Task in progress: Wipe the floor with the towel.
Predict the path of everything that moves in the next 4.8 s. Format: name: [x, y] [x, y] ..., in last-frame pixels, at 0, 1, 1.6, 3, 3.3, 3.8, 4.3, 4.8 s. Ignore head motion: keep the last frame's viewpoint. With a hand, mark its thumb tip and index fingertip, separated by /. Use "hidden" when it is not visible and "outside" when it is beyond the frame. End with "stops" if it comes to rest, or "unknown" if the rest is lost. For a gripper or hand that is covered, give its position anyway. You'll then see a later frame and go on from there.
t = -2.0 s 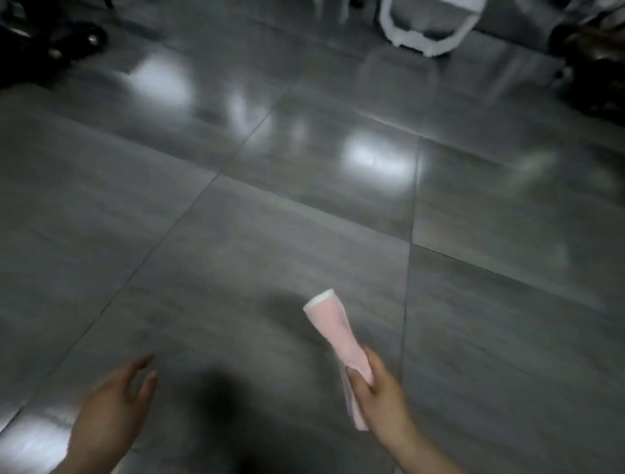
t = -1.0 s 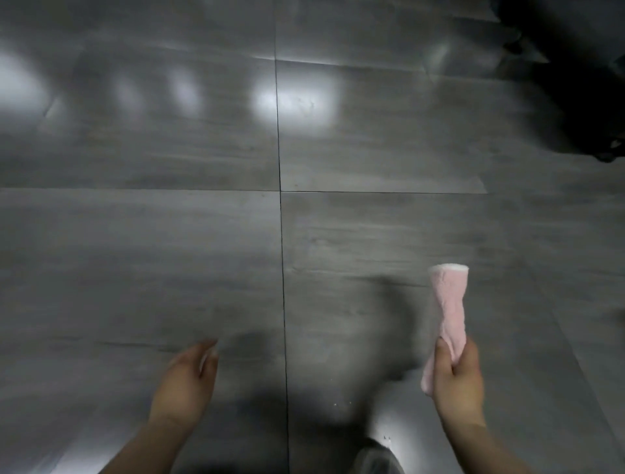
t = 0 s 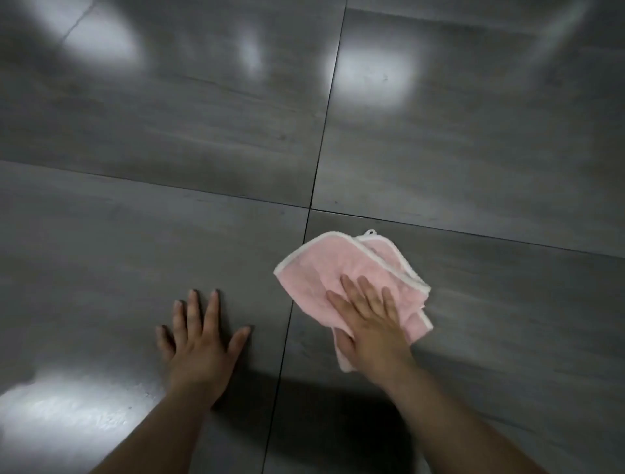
pink towel with white trim: [353, 285] [292, 220] [286, 249] [262, 285] [224, 283] outside outside outside
left hand: [246, 312]/[210, 279] [239, 331]/[202, 280] [167, 359]/[158, 345] [122, 381]/[113, 368] [54, 416]/[56, 395] outside outside outside
right hand: [339, 331]/[330, 294] [273, 245]/[268, 213] [273, 288]/[271, 258] [236, 338]/[237, 299] [218, 335]/[214, 296] outside outside outside

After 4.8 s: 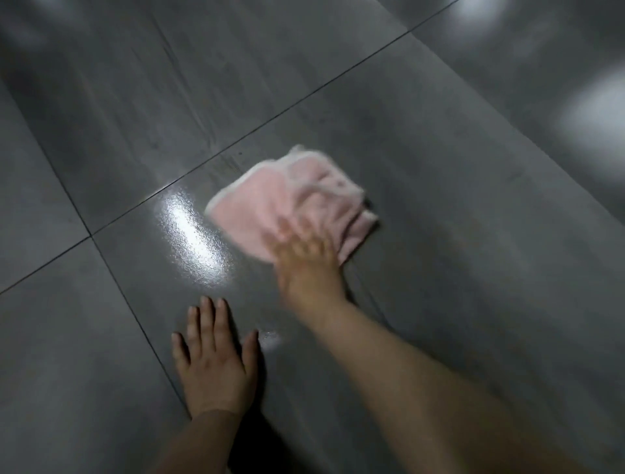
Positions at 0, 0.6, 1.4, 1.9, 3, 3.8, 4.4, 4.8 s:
pink towel with white trim: [293, 207] [430, 348] outside outside outside outside outside outside
left hand: [251, 317]/[223, 309] [284, 326]/[266, 290] outside outside outside outside outside outside
right hand: [279, 259]/[267, 233] [440, 416]/[412, 371] unknown

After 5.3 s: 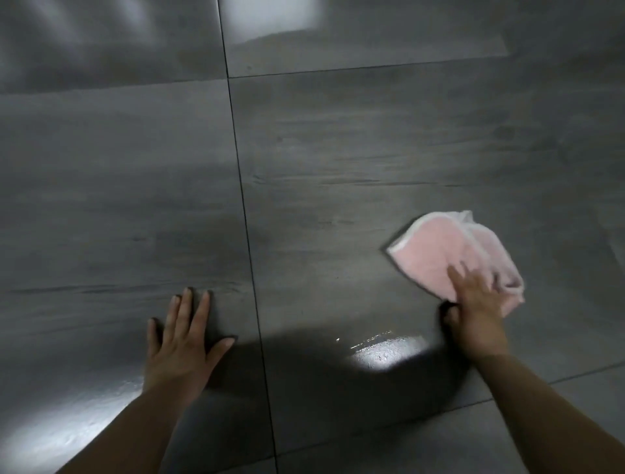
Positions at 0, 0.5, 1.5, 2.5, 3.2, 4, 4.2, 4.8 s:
pink towel with white trim: [457, 259] [436, 313] [384, 326] [237, 207] [344, 258] [535, 314] [371, 306] [395, 227]
left hand: [237, 324]/[190, 281] [238, 355]/[202, 322] [232, 360]/[208, 320] [240, 307]/[221, 296] [241, 325]/[204, 279] [280, 326]/[252, 295] [307, 321]/[280, 281] [332, 267]/[304, 233]
right hand: [447, 306]/[442, 271] [439, 371]/[430, 324] [392, 347]/[398, 332] [218, 236]/[220, 199] [358, 299]/[343, 264] [497, 332]/[517, 303] [346, 345]/[359, 307] [377, 255]/[381, 235]

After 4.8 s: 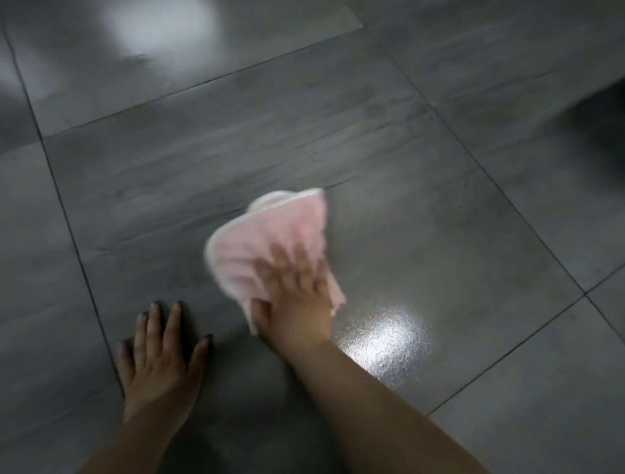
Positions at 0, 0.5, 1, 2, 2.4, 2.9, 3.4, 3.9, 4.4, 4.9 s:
pink towel with white trim: [278, 254] [517, 219] [335, 160] [87, 138] [78, 167] [79, 322] [92, 429] [115, 432] [185, 272] [296, 266]
left hand: [209, 330]/[172, 297] [207, 322]/[158, 276] [195, 306]/[183, 295] outside outside outside outside outside outside outside
right hand: [260, 296]/[270, 266] [472, 214]/[506, 192] [320, 196]/[332, 170] [60, 160]/[86, 122] [67, 203]/[92, 165] [97, 367]/[96, 330] outside/[99, 432] outside/[107, 456] [144, 317]/[182, 264] [262, 319]/[305, 271]

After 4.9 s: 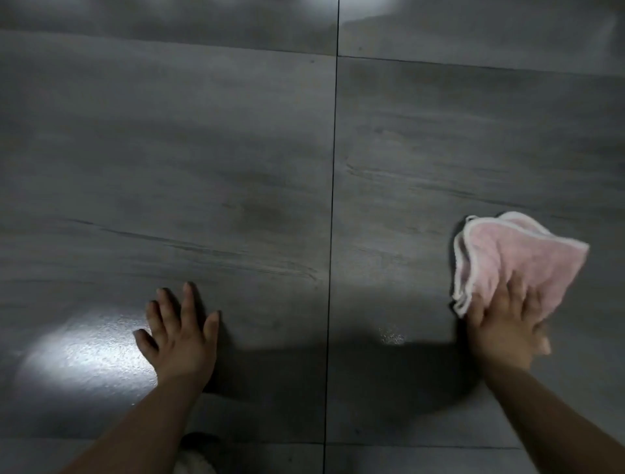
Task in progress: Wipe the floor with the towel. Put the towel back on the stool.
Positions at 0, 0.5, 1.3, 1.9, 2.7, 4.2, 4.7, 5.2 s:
pink towel with white trim: [515, 269] [507, 312] [81, 275] [230, 174] [125, 226] outside outside hidden
left hand: [211, 308]/[182, 278] [214, 312]/[183, 283] [78, 374]/[9, 382] [65, 373]/outside outside outside unknown
right hand: [474, 294]/[498, 275] [470, 345]/[484, 308] [82, 331]/[86, 297] [214, 215]/[217, 177] [102, 281]/[129, 280] outside outside unknown

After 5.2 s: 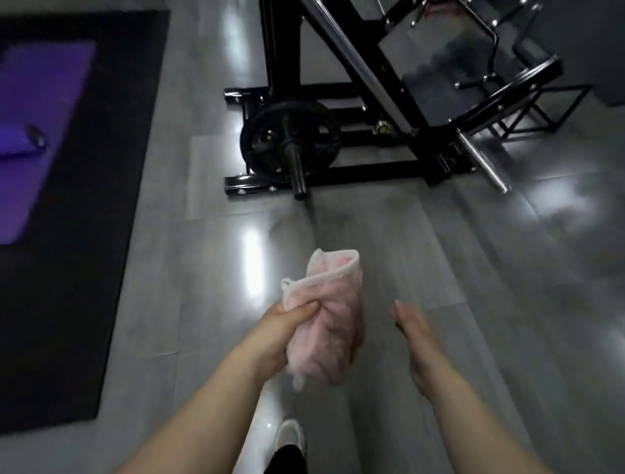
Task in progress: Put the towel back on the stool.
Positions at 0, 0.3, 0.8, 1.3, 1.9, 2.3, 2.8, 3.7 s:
pink towel with white trim: [324, 318] [232, 317] outside hidden hidden hidden hidden hidden
left hand: [317, 305]/[326, 306] [214, 274]/[220, 273] outside unknown
right hand: [390, 306]/[399, 297] [241, 257]/[243, 272] outside unknown

